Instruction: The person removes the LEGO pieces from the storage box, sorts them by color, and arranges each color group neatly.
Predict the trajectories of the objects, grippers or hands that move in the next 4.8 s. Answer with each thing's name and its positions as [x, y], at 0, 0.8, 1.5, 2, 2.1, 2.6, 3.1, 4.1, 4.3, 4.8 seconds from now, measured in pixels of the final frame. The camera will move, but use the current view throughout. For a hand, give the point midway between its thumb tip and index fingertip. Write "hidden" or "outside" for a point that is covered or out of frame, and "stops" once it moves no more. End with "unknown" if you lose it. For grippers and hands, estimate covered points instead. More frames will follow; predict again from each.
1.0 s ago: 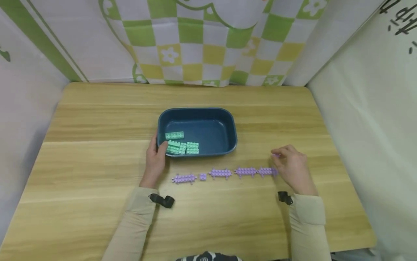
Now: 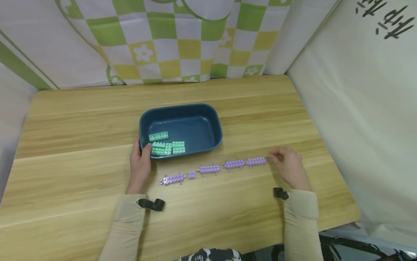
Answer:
right hand: [270, 155] [270, 156] [270, 156] [268, 146] [263, 142] [205, 134] [180, 144] [181, 144] [180, 144] [184, 143]

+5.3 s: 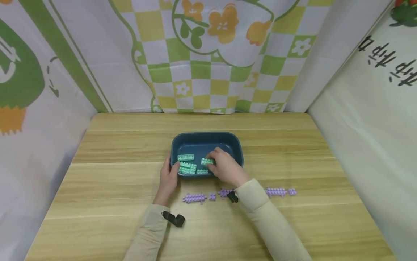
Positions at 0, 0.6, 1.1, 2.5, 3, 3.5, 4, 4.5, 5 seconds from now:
mint green rectangular brick: [207, 162] [204, 175] [200, 199] [192, 215] stops
right hand: [209, 162] [206, 178] [201, 199] [193, 215] [194, 216] [194, 216] [194, 215] [195, 195] [196, 168]

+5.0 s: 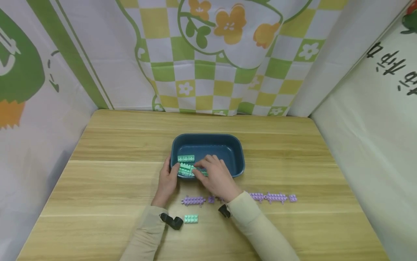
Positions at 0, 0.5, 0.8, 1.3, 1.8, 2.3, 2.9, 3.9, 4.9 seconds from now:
mint green rectangular brick: [193, 169] hidden hidden hidden hidden hidden hidden hidden [198, 160]

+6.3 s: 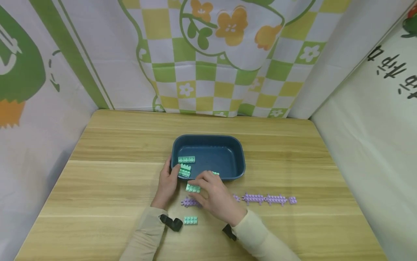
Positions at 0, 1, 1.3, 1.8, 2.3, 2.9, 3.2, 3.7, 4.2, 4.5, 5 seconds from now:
mint green rectangular brick: [194, 188] [201, 206] [202, 208] [204, 215] [205, 218] stops
right hand: [192, 189] [199, 206] [200, 209] [203, 215] [205, 217] [206, 219] [206, 220] [206, 220] [207, 189] [213, 167] [216, 168]

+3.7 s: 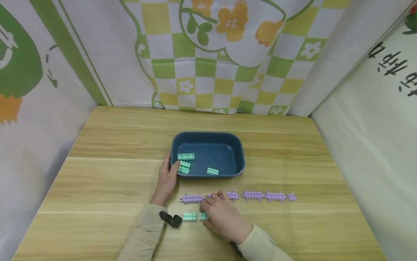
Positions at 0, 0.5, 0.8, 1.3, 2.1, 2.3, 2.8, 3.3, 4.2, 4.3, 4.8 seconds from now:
mint green rectangular brick: [212, 171] [212, 171] [212, 171] [212, 171] [214, 167] [215, 166] [217, 162] [217, 162] [217, 169] [217, 172] [217, 178]
right hand: [205, 217] [206, 186] [212, 164] [216, 166] [214, 166] [215, 166] [217, 162] [217, 161] [217, 170] [217, 172] [216, 179]

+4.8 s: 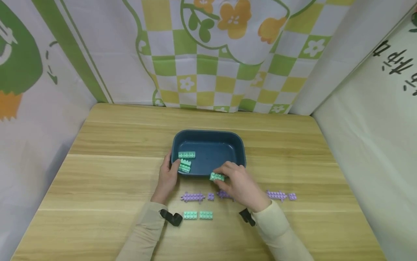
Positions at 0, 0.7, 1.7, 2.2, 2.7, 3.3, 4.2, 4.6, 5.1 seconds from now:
mint green rectangular brick: [218, 177] [220, 196] [223, 206] [222, 208] [222, 210] stops
right hand: [217, 178] [219, 197] [222, 208] [221, 208] [222, 211] [221, 212] [222, 205] [218, 173] [200, 157]

